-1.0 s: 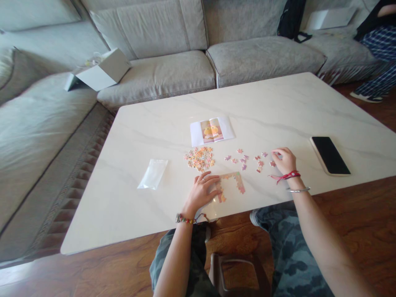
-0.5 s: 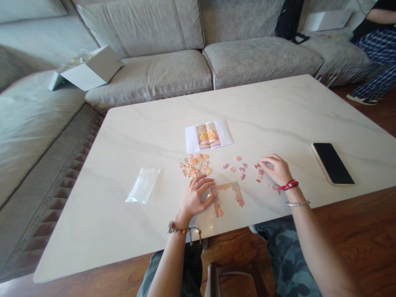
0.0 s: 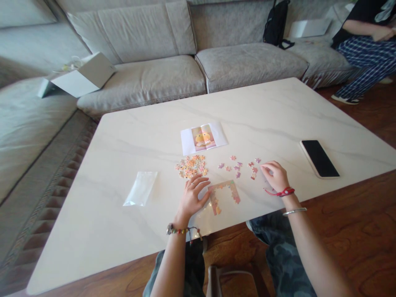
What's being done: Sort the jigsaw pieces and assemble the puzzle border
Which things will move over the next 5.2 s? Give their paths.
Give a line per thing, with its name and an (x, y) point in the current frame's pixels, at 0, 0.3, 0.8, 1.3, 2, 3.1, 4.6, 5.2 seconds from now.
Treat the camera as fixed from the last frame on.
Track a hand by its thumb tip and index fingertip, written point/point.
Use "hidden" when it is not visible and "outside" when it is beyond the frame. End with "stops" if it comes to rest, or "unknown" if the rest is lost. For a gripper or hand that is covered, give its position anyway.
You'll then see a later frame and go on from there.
pink-orange jigsaw piece: (267, 169) (267, 169) (267, 169) (265, 169) (242, 191) (226, 212) (222, 213) (219, 213)
right hand: (263, 167)/(260, 168) (262, 167)/(259, 166) (272, 174)/(271, 167) (266, 170)/(269, 171) (246, 198)/(243, 192) (229, 214)/(227, 214) (224, 217)/(221, 220) (239, 192)/(232, 184)

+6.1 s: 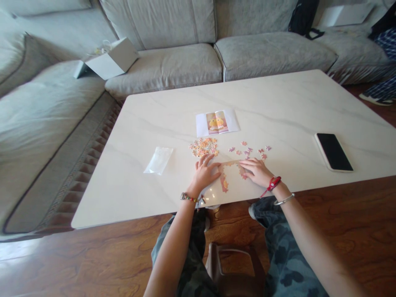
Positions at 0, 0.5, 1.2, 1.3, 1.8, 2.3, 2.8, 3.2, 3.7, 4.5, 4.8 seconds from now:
pink jigsaw piece: (264, 156) (264, 156) hidden hidden hidden (266, 156) (265, 159) (265, 157) (250, 176) (236, 186) (234, 186)
left hand: (219, 174)/(220, 166) (217, 165)/(217, 156) (211, 165)/(213, 161) (211, 165)/(213, 161) (213, 165)/(215, 162) (210, 163)/(214, 160) (212, 164)/(215, 161) (210, 163)/(214, 160) (209, 164)/(213, 161) (212, 167)/(215, 165) (210, 167)/(214, 164)
right hand: (243, 173)/(237, 166) (268, 156)/(265, 153) (263, 164)/(263, 161) (261, 166)/(262, 164) (263, 168)/(261, 166) (268, 159)/(266, 156) (268, 160)/(266, 159) (268, 159)/(268, 159) (252, 177)/(252, 177) (237, 188)/(239, 189) (237, 188)/(238, 189)

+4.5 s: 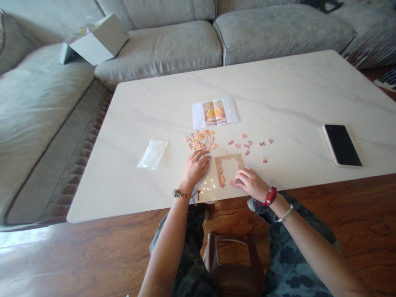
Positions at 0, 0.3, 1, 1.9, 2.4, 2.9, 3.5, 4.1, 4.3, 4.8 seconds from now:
pink jigsaw piece: (233, 182) (231, 182) (248, 170) (266, 160) (268, 161) (272, 160) stops
light pink jigsaw piece: (244, 136) (244, 136) (244, 136) (244, 136) (244, 136) (244, 136) (243, 136) (246, 162) (243, 173) (243, 174)
right hand: (234, 184)/(237, 185) (234, 184)/(235, 185) (251, 173)/(246, 169) (267, 161)/(266, 160) (268, 162)/(267, 161) (271, 151)/(267, 148) (242, 137)/(241, 139) (248, 165)/(246, 165) (246, 177)/(243, 179) (246, 179)/(243, 179)

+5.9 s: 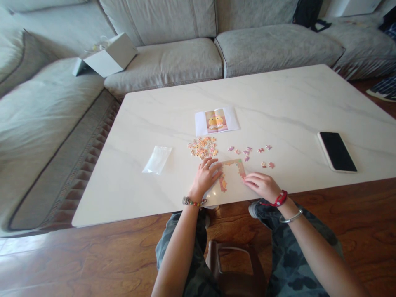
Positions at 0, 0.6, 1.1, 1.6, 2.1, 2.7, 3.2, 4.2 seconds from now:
light pink jigsaw piece: (244, 180) (248, 174) (260, 157) (257, 152) (257, 155) stops
salmon pink jigsaw piece: (238, 151) (238, 151) (238, 151) (238, 151) (237, 152) (241, 177) (244, 178) (267, 149)
left hand: (220, 172)/(222, 165) (220, 172)/(221, 165) (219, 171)/(221, 165) (218, 166)/(220, 161) (216, 166)/(217, 161) (216, 166)/(218, 161) (217, 166)/(219, 161) (228, 164)/(231, 159)
right hand: (247, 183)/(244, 184) (250, 176)/(249, 173) (262, 159)/(261, 155) (257, 153)/(254, 153) (238, 153)/(238, 154) (244, 181)/(243, 183) (247, 183)/(244, 185) (268, 151)/(264, 152)

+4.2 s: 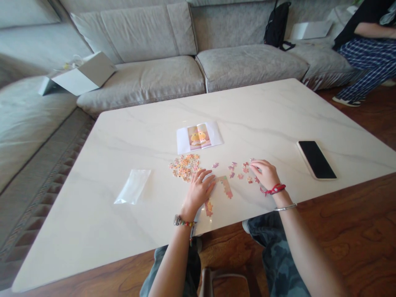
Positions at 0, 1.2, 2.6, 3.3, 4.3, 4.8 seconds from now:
salmon pink jigsaw piece: (251, 165) (248, 163) (234, 197) (232, 200) stops
left hand: (214, 184)/(216, 178) (208, 184)/(210, 179) (212, 192)/(214, 186) (218, 196)/(221, 190) (224, 202)/(230, 199) (221, 200)/(226, 192)
right hand: (253, 166)/(249, 167) (251, 164)/(248, 162) (237, 200)/(235, 190) (233, 200)/(233, 201) (233, 201)/(231, 203) (233, 201)/(230, 202)

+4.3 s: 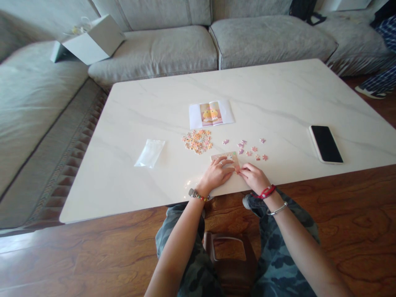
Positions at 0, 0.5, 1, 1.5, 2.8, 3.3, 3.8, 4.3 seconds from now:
pink jigsaw piece: (265, 158) (265, 158) (265, 158) (265, 156) (253, 164) (246, 167) (249, 165) (257, 157)
left hand: (231, 173)/(236, 172) (228, 171)/(234, 166) (232, 172)/(238, 168) (230, 171)/(238, 166) (216, 164)/(219, 157) stops
right hand: (239, 173)/(237, 175) (240, 173)/(236, 174) (241, 172)/(236, 174) (270, 153)/(267, 153) (254, 165)/(254, 163) (248, 169)/(245, 167) (251, 166)/(249, 163) (265, 154)/(262, 152)

